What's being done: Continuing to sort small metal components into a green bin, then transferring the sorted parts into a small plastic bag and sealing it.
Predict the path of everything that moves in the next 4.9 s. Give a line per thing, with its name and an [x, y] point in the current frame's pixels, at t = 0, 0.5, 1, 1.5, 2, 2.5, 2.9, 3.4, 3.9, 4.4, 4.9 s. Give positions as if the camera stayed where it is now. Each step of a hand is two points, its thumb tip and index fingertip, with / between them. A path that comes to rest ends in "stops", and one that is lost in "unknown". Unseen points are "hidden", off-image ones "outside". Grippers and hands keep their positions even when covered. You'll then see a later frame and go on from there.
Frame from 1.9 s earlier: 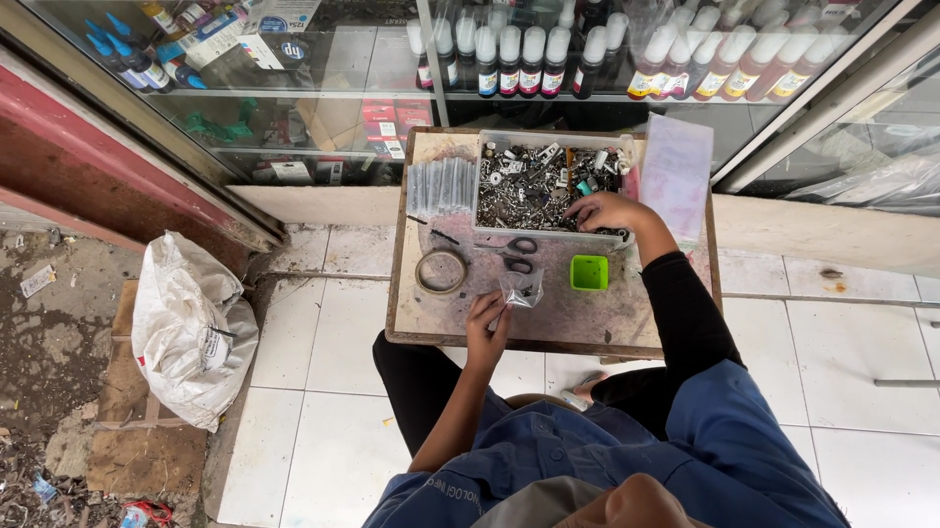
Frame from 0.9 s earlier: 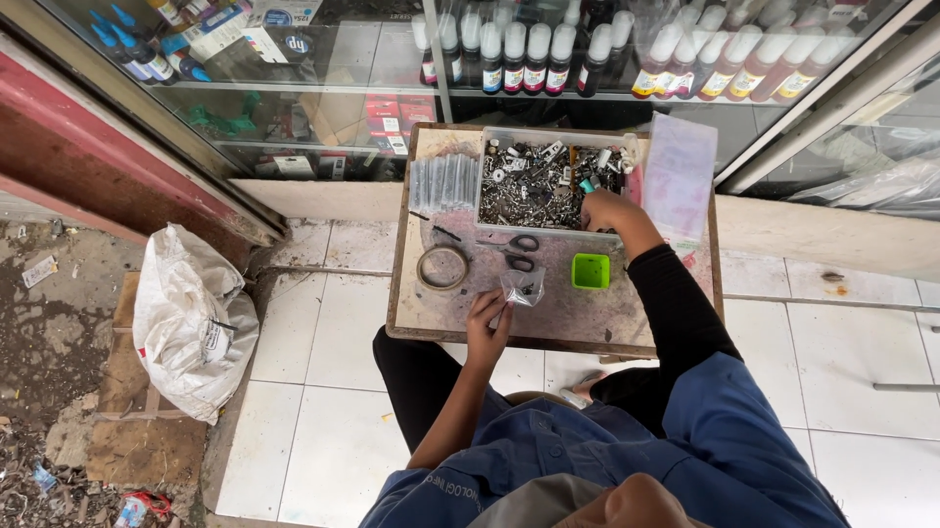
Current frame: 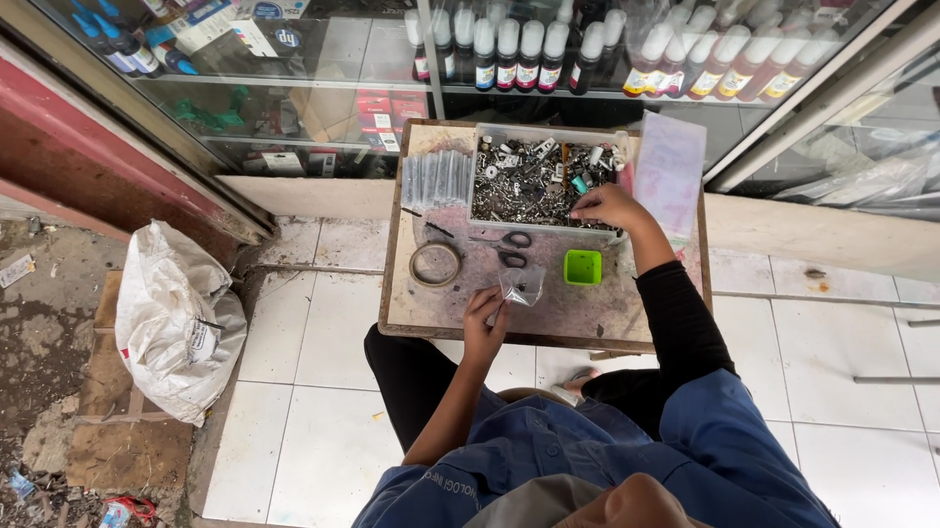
small clear plastic bag: [520, 285] [527, 289] [525, 284] [508, 273] [524, 282] [522, 290] [528, 295] [551, 301] [548, 302] [553, 305] [541, 286]
left hand: [507, 300]/[513, 297] [511, 299]/[515, 297] [512, 298]/[518, 295] [496, 289]/[502, 288] [499, 284]/[508, 276] [495, 293]/[499, 287] [504, 300]/[505, 287] [531, 308]/[537, 297] [537, 312]/[536, 306] [540, 316]/[539, 312] [528, 309]/[530, 309]
right hand: [569, 215]/[572, 210] [542, 278]/[540, 273] [536, 285]/[538, 281] [573, 283]/[569, 246] [542, 283]/[546, 277] [550, 288]/[548, 287] [553, 301]/[553, 276] [544, 308]/[546, 306] [539, 313]/[547, 311] [540, 314]/[547, 319] [580, 316]/[572, 299]

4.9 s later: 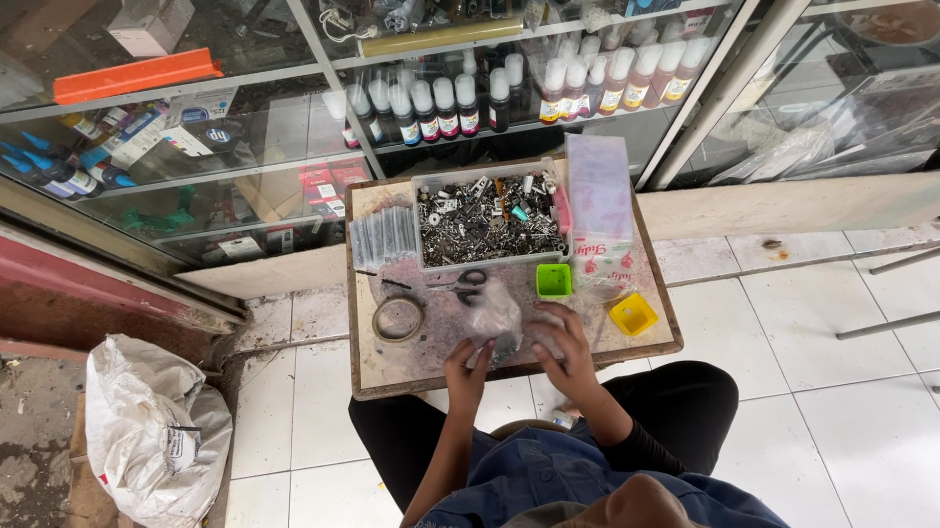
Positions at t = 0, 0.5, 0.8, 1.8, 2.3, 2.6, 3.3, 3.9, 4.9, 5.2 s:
small clear plastic bag: [496, 318] [495, 330] [517, 305] [503, 323] [509, 338] [507, 336] [502, 339] [497, 326] stops
left hand: [492, 342]/[495, 343] [505, 345]/[507, 325] [505, 343]/[478, 312] [491, 341]/[487, 336] [507, 341]/[501, 365] [500, 338]/[488, 367] [498, 333]/[494, 357] [488, 341]/[483, 363] [491, 339]/[496, 341] [506, 331]/[499, 345]
right hand: [535, 340]/[524, 326] [507, 368]/[502, 317] [528, 318]/[525, 321] [526, 325]/[522, 318] [528, 333]/[522, 316] [520, 354]/[517, 342] [519, 352]/[516, 339] [523, 332]/[521, 330] [513, 333]/[512, 329] [511, 333]/[510, 331]

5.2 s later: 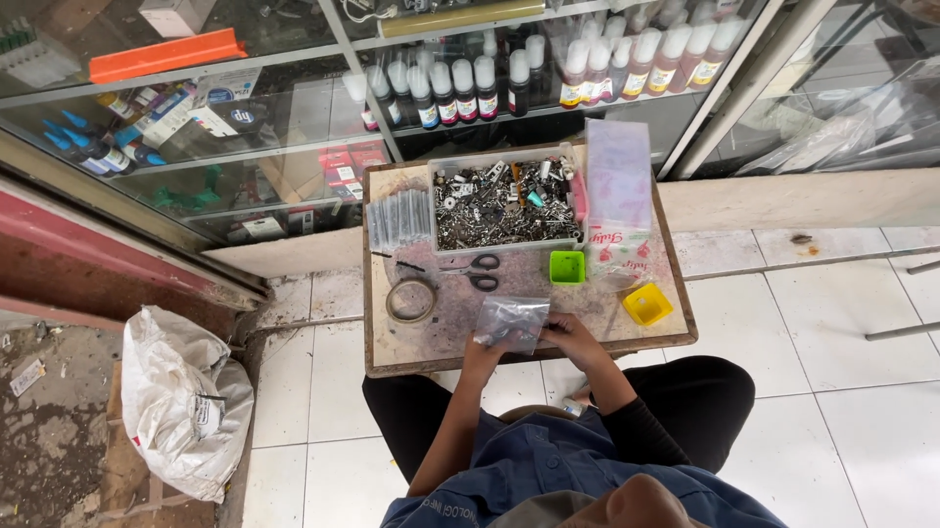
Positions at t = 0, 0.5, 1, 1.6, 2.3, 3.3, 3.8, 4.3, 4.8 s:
small clear plastic bag: [513, 323] [518, 331] [530, 344] [527, 339] [525, 336] [517, 288] [513, 294] [516, 296] [520, 296]
left hand: [521, 328]/[513, 343] [528, 343]/[524, 339] [522, 339]/[515, 358] [514, 339]/[518, 344] [520, 340]/[519, 347] [521, 320]/[515, 333] [531, 356]/[521, 335] [509, 347]/[510, 338] [490, 336]/[494, 331]
right hand: [526, 330]/[525, 328] [531, 345]/[534, 345] [537, 345]/[537, 337] [537, 345]/[533, 342] [544, 342]/[537, 338] [540, 283]/[544, 271] [540, 342]/[526, 331] [537, 341]/[538, 331] [542, 335]/[544, 334]

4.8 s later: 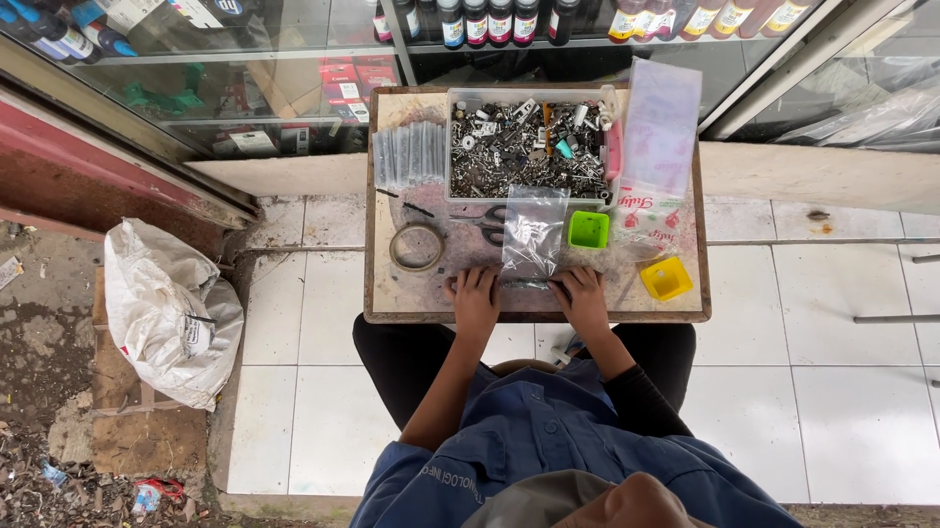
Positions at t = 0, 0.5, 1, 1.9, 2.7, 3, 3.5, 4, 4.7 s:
small clear plastic bag: [532, 238] [530, 244] [531, 245] [530, 251] [529, 246] [535, 240] [528, 248] [533, 254] [534, 269]
left hand: [494, 277]/[499, 272] [527, 288]/[530, 275] [530, 298]/[527, 277] [514, 295]/[524, 276] [511, 264]/[502, 255] [513, 270]/[507, 266] stops
right hand: [549, 282]/[551, 280] [549, 280]/[551, 271] [543, 286]/[540, 278] [567, 291]/[550, 274] [541, 257]/[556, 252] [560, 262]/[565, 263] [562, 267]/[563, 264] [562, 269]/[571, 277] [563, 269]/[566, 265]

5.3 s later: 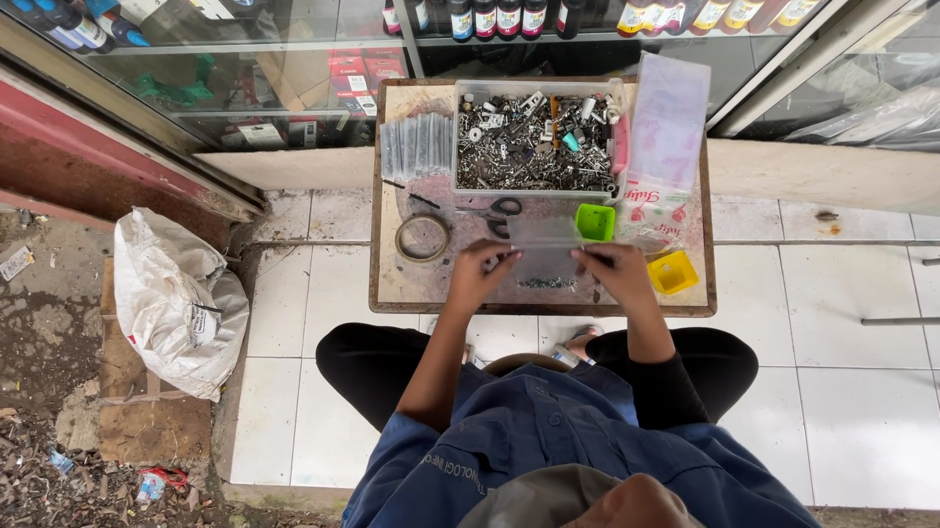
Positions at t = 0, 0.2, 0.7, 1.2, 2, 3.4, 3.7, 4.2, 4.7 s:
small clear plastic bag: [543, 255] [546, 252] [546, 230] [544, 251] [548, 251] [541, 259] stops
left hand: [517, 254]/[518, 249] [508, 236]/[504, 220] [547, 303]/[546, 282] [533, 286]/[533, 280] [535, 291]/[544, 284] [528, 306]/[528, 291] [534, 313]/[538, 287] [538, 311]/[525, 273] [543, 316]/[526, 276]
right hand: [577, 254]/[576, 259] [586, 242]/[585, 228] [556, 290]/[551, 277] [558, 283]/[557, 278] [561, 277]/[565, 278] [559, 292]/[558, 284] [544, 307]/[545, 286] [548, 302]/[545, 281] [563, 291]/[552, 276]

